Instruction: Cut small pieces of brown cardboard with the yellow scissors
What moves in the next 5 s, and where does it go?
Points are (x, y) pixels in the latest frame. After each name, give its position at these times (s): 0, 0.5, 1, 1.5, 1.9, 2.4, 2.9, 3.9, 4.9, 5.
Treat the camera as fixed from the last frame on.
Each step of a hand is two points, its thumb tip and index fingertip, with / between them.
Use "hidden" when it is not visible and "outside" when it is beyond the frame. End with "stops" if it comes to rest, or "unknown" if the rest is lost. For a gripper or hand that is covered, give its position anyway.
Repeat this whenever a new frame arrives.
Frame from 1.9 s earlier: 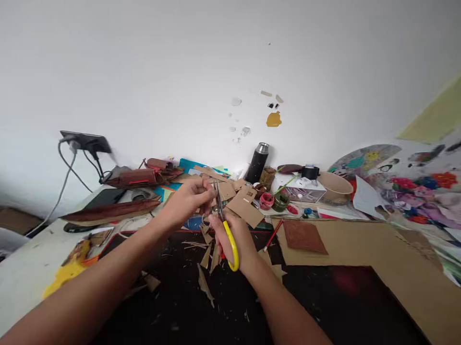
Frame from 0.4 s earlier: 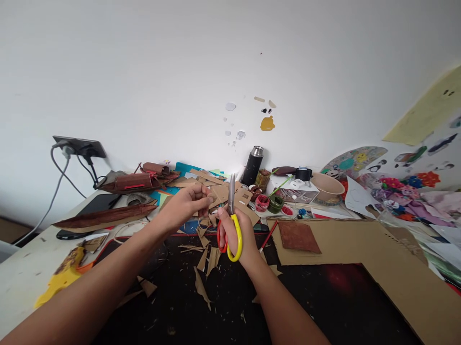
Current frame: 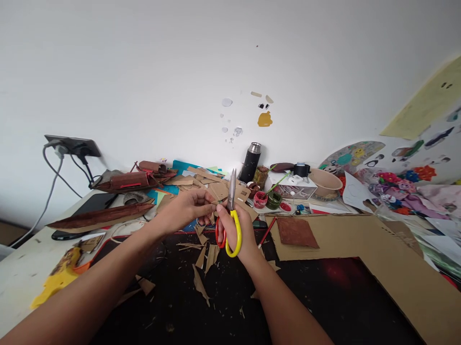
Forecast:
yellow and red handled scissors: (230, 211) (232, 212) (232, 210) (241, 205) (261, 197) (257, 197) (258, 196) (258, 196) (241, 204) (240, 205)
small round brown cardboard piece: (215, 204) (217, 204) (217, 208) (228, 224) (238, 237) (236, 236) hidden hidden (210, 208) (213, 210)
left hand: (221, 208)/(215, 209) (220, 204)/(213, 207) (218, 212)/(220, 202) (216, 209)/(216, 202) (228, 232)/(227, 229) (234, 237)/(232, 236) (235, 238)/(236, 234) (255, 267)/(259, 258) (215, 213)/(210, 213) (216, 219)/(213, 216)
right hand: (215, 204)/(218, 212) (218, 204)/(220, 212) (218, 202)/(220, 210) (228, 197)/(226, 205) (253, 186)/(247, 194) (252, 190)/(238, 207) (251, 190)/(237, 203) (250, 184)/(241, 194) (229, 196)/(228, 205) (225, 199)/(226, 207)

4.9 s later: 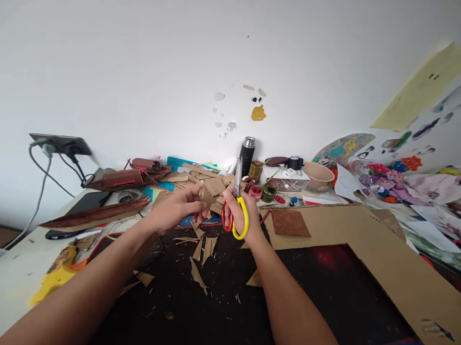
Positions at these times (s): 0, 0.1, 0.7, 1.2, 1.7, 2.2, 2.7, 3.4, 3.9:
yellow and red handled scissors: (236, 197) (235, 198) (232, 200) (219, 207) (216, 210) stops
small round brown cardboard piece: (205, 202) (209, 203) (212, 196) (188, 172) (194, 177) (204, 185) stops
left hand: (211, 207)/(206, 207) (212, 212)/(210, 210) (216, 197)/(209, 202) (196, 169)/(190, 178) (199, 175)/(195, 181) (210, 183)/(204, 186) (212, 185)/(205, 191) stops
right hand: (225, 190)/(224, 198) (220, 193)/(222, 201) (216, 196)/(219, 204) (213, 207)/(201, 204) (205, 204)/(204, 211) (200, 210)/(205, 215) (194, 212)/(199, 215) (197, 211)/(200, 216) (198, 210)/(201, 215)

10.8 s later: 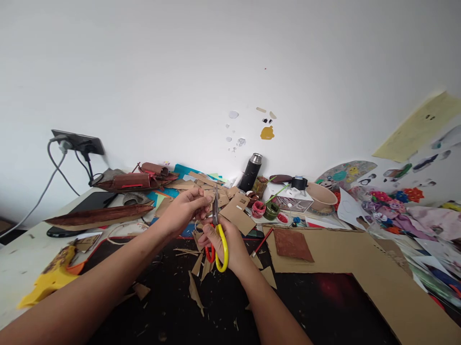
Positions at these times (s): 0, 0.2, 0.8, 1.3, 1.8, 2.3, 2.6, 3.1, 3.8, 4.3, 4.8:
yellow and red handled scissors: (217, 225) (217, 224) (219, 224) (221, 224) (218, 224) (219, 223) (217, 226) (231, 218) (237, 216) (236, 219) (237, 215)
small round brown cardboard piece: (212, 198) (213, 199) (212, 197) (209, 196) (210, 196) (210, 196) (203, 188) (207, 192) (221, 207) stops
left hand: (217, 198)/(206, 201) (217, 199)/(206, 201) (218, 199)/(208, 203) (215, 197)/(205, 202) (216, 196)/(205, 202) (216, 195)/(206, 202) (209, 187)/(202, 194) (213, 191)/(204, 199) (225, 207)/(212, 217) (221, 209)/(208, 218) (220, 212)/(210, 220)
right hand: (199, 227)/(202, 224) (201, 225)/(200, 223) (201, 224)/(203, 222) (201, 225)/(205, 223) (200, 228)/(201, 221) (204, 223)/(201, 222) (200, 224)/(201, 223) (217, 212)/(216, 213) (222, 208)/(226, 208) (221, 210)/(225, 210) (222, 208)/(223, 211)

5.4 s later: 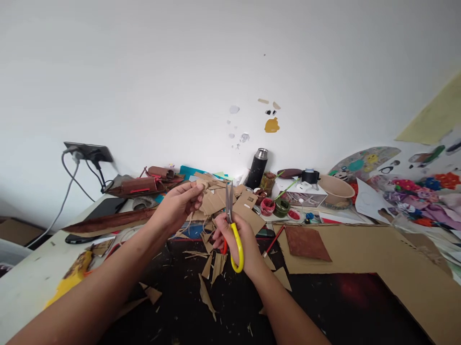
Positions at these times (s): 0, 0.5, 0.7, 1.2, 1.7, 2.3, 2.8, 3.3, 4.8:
yellow and red handled scissors: (231, 223) (225, 226) (225, 227) (223, 228) (220, 231) (221, 230) (228, 225) stops
small round brown cardboard piece: (202, 185) (206, 182) (208, 187) (209, 186) (206, 185) (209, 187) (217, 194) (214, 195) (217, 196)
left hand: (208, 183)/(203, 190) (211, 184)/(202, 194) (214, 186)/(203, 197) (213, 184)/(204, 194) (212, 183)/(202, 192) (214, 187)/(205, 197) (222, 194)/(211, 202) (222, 197)/(208, 200) (223, 195)/(214, 204)
right hand: (217, 214)/(217, 220) (208, 223)/(211, 228) (209, 222)/(211, 228) (202, 227)/(208, 229) (200, 231)/(205, 232) (202, 229)/(204, 231) (209, 221)/(209, 223) (208, 224)/(209, 226) (209, 221)/(214, 228)

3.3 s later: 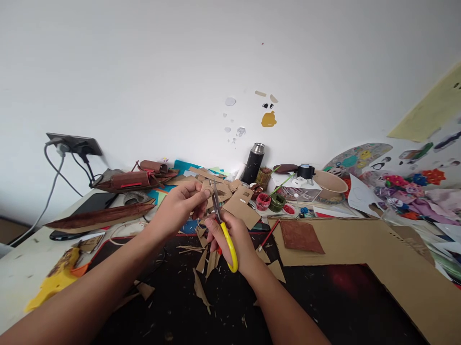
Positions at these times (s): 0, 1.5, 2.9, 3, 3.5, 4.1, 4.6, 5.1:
yellow and red handled scissors: (221, 222) (222, 222) (221, 224) (220, 224) (222, 223) (221, 225) (231, 215) (221, 220)
right hand: (201, 221)/(203, 223) (203, 218)/(208, 225) (204, 220)/(209, 228) (201, 222)/(208, 228) (205, 219)/(207, 226) (209, 217)/(210, 230) (217, 207)/(216, 219) (212, 215)/(204, 219)

